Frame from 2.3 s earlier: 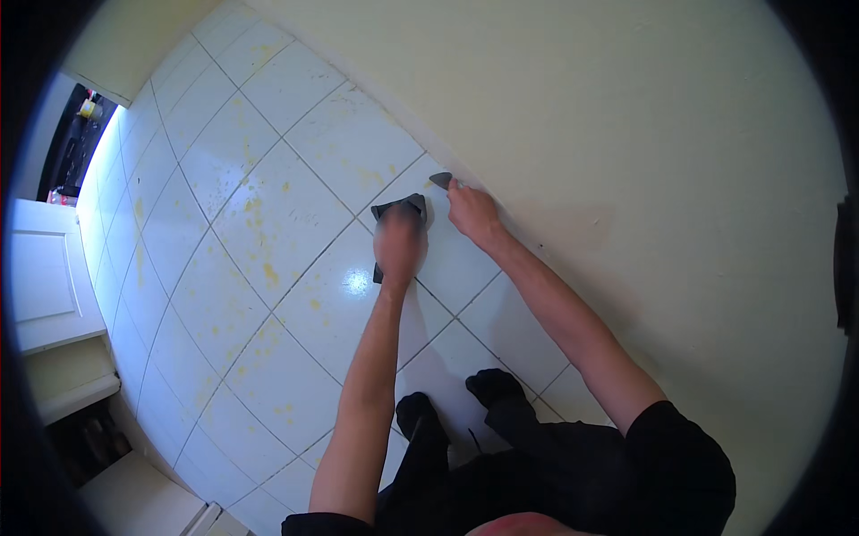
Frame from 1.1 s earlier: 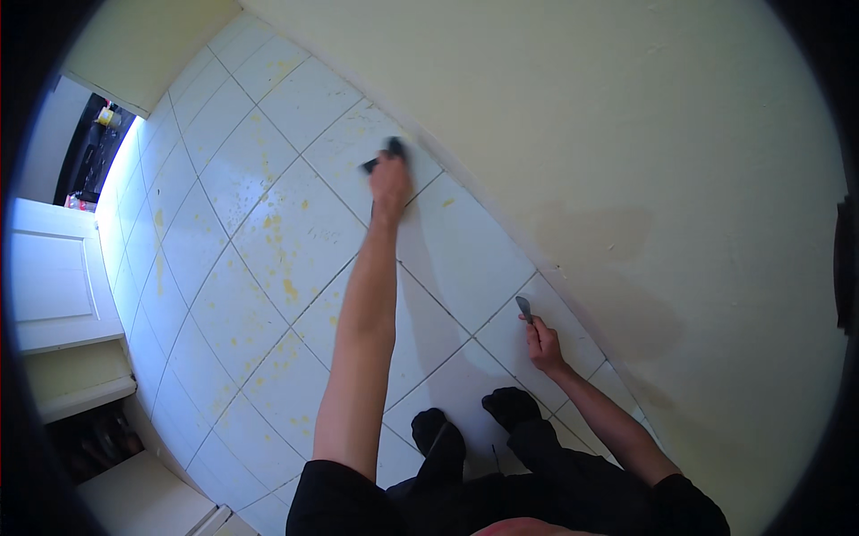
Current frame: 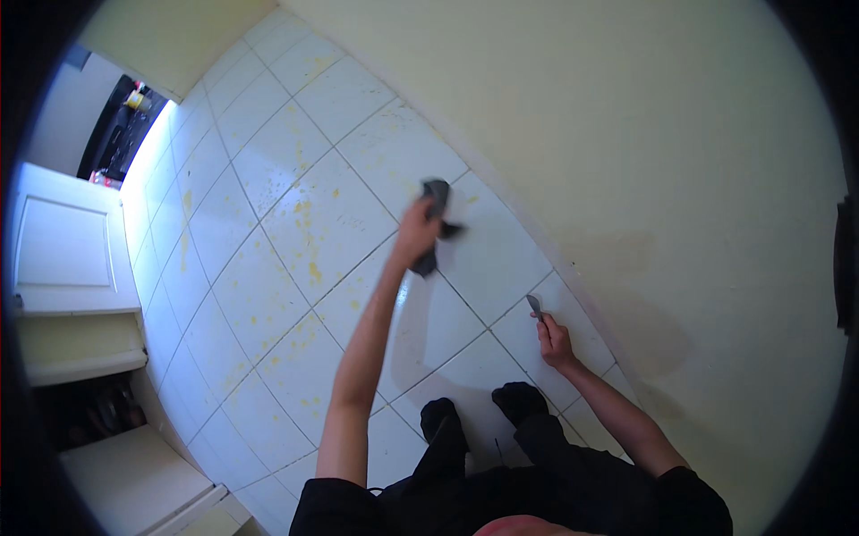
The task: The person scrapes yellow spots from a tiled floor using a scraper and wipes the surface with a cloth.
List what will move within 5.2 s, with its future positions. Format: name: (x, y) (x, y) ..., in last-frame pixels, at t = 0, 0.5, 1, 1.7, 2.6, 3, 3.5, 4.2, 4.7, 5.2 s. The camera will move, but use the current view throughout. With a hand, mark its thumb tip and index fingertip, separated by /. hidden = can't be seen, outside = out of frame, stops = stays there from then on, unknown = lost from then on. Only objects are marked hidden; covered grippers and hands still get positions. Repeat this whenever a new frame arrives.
dark gray cloth: (435, 217) (444, 198) (467, 232) (417, 168) (376, 223) (485, 235) (412, 142) (428, 176) (430, 229) (431, 229)
metal scraper: (536, 308) (535, 308) (535, 309) (528, 312) (531, 309) (531, 314) (530, 318) (528, 316) (488, 234) (483, 211)
left hand: (440, 213)/(438, 203) (440, 210)/(440, 203) (464, 250)/(473, 244) (422, 185)/(429, 176) (379, 220)/(370, 211) (480, 252)/(489, 242) (412, 157)/(417, 151) (427, 194)/(433, 185) (441, 246)/(442, 227) (441, 250)/(442, 228)
right hand: (541, 324)/(535, 314) (540, 326)/(534, 316) (541, 326)/(535, 317) (534, 330)/(529, 320) (538, 329)/(533, 320) (538, 331)/(534, 321) (538, 334)/(534, 323) (536, 332)/(533, 321) (502, 258)/(494, 235) (497, 232)/(487, 212)

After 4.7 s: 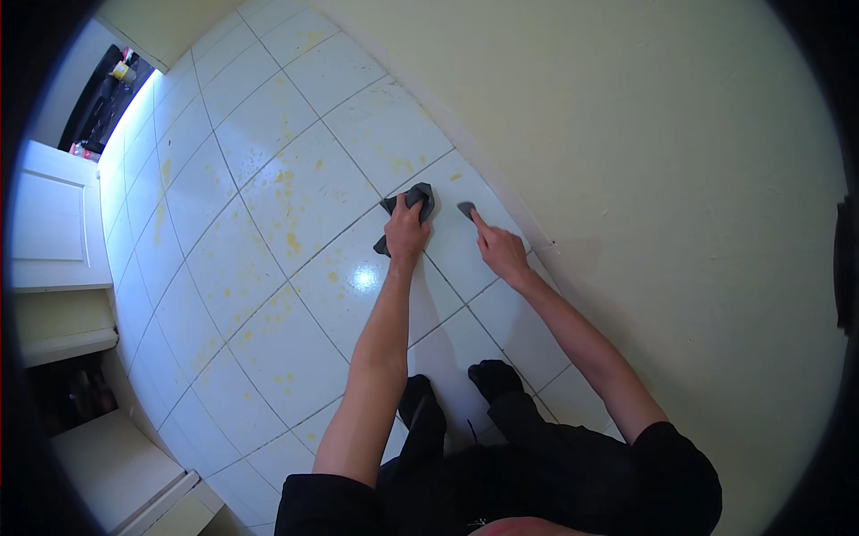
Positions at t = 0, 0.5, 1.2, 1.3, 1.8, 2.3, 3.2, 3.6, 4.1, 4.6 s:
metal scraper: (468, 212) (464, 189) (455, 189) (452, 187) (450, 187) (450, 184) (458, 184) stops
right hand: (481, 236)/(474, 212) (477, 210)/(468, 190) (457, 201)/(458, 194) (455, 200)/(457, 195) (451, 200)/(455, 199) (452, 198)/(454, 192) (462, 196)/(463, 196) stops

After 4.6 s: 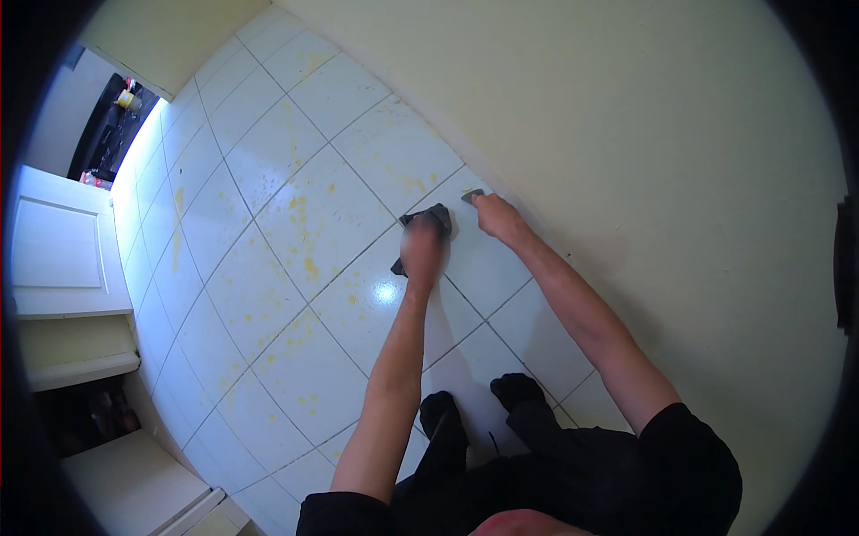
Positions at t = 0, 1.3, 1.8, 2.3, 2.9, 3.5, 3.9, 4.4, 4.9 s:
dark gray cloth: (429, 222) (428, 226) (431, 223) (441, 188) (471, 211) (453, 248) (450, 249) (450, 249) (449, 256)
metal scraper: (474, 197) (468, 198) (473, 195) (505, 275) (507, 278) (502, 277) (494, 236) (500, 239) (501, 241)
left hand: (440, 244)/(436, 223) (439, 246)/(435, 225) (438, 243)/(439, 223) (438, 196)/(442, 193) (465, 223)/(474, 221) (458, 273)/(466, 259) (458, 272)/(466, 252) (458, 273)/(465, 255) (453, 285)/(460, 269)
right hand: (481, 212)/(480, 211) (475, 210)/(476, 211) (481, 208)/(478, 198) (522, 301)/(510, 274) (524, 304)/(511, 280) (517, 301)/(508, 275) (512, 260)/(502, 234) (515, 262)/(507, 237) (518, 270)/(508, 239)

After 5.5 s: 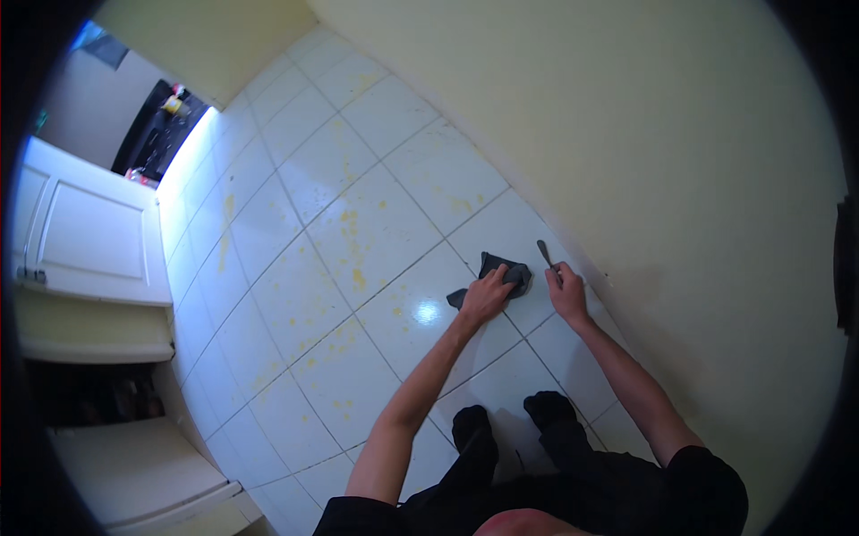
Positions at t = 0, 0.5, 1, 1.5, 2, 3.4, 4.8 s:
dark gray cloth: (502, 275) (451, 176) (520, 229) (466, 211) (480, 249) stops
metal scraper: (545, 253) (554, 306) (558, 312) (548, 307) (536, 232) (529, 224) (526, 213)
left hand: (504, 296)/(511, 286) (455, 189)/(455, 183) (515, 248)/(528, 240) (466, 231)/(468, 212) (486, 269)/(490, 251) stops
right hand: (549, 273)/(553, 273) (556, 322)/(560, 324) (561, 329)/(564, 328) (553, 323)/(556, 321) (543, 254)/(543, 232) (536, 240)/(536, 226) (532, 229)/(533, 214)

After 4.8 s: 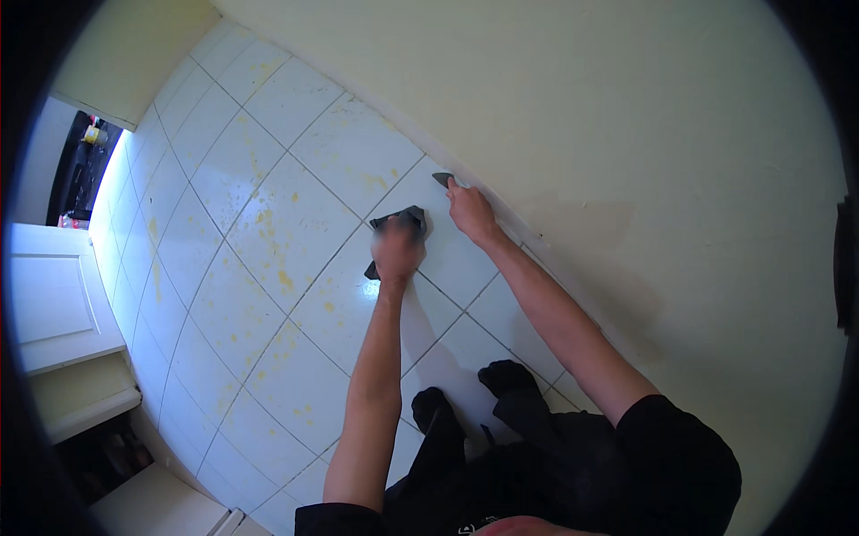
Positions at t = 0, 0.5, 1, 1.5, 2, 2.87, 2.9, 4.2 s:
dark gray cloth: (401, 224) (398, 227) (402, 224) (399, 225) (398, 229) (411, 163) (377, 157) (399, 226)
metal scraper: (444, 181) (444, 188) (443, 180) (442, 183) (439, 184) (503, 283) (494, 283) (460, 197)
left hand: (413, 247)/(413, 227) (409, 250)/(410, 231) (413, 248)/(413, 228) (411, 249)/(411, 229) (408, 249)/(408, 229) (398, 180)/(403, 173) (381, 170)/(383, 163) (410, 242)/(410, 224)
right hand: (453, 198)/(452, 182) (451, 200)/(451, 189) (448, 191)/(450, 186) (446, 194)/(448, 184) (442, 195)/(446, 190) (506, 305)/(500, 279) (507, 305)/(501, 278) (470, 220)/(470, 195)

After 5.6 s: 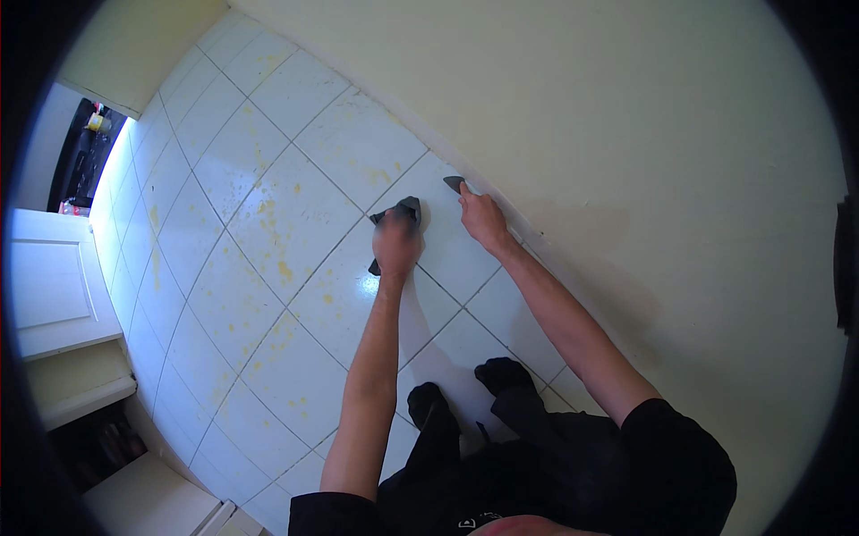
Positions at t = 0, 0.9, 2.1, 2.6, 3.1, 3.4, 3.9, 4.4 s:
right hand: (464, 204)/(465, 189) (465, 212)/(472, 216) (458, 199)/(469, 214) (455, 195)/(464, 215) (451, 186)/(459, 204) stops

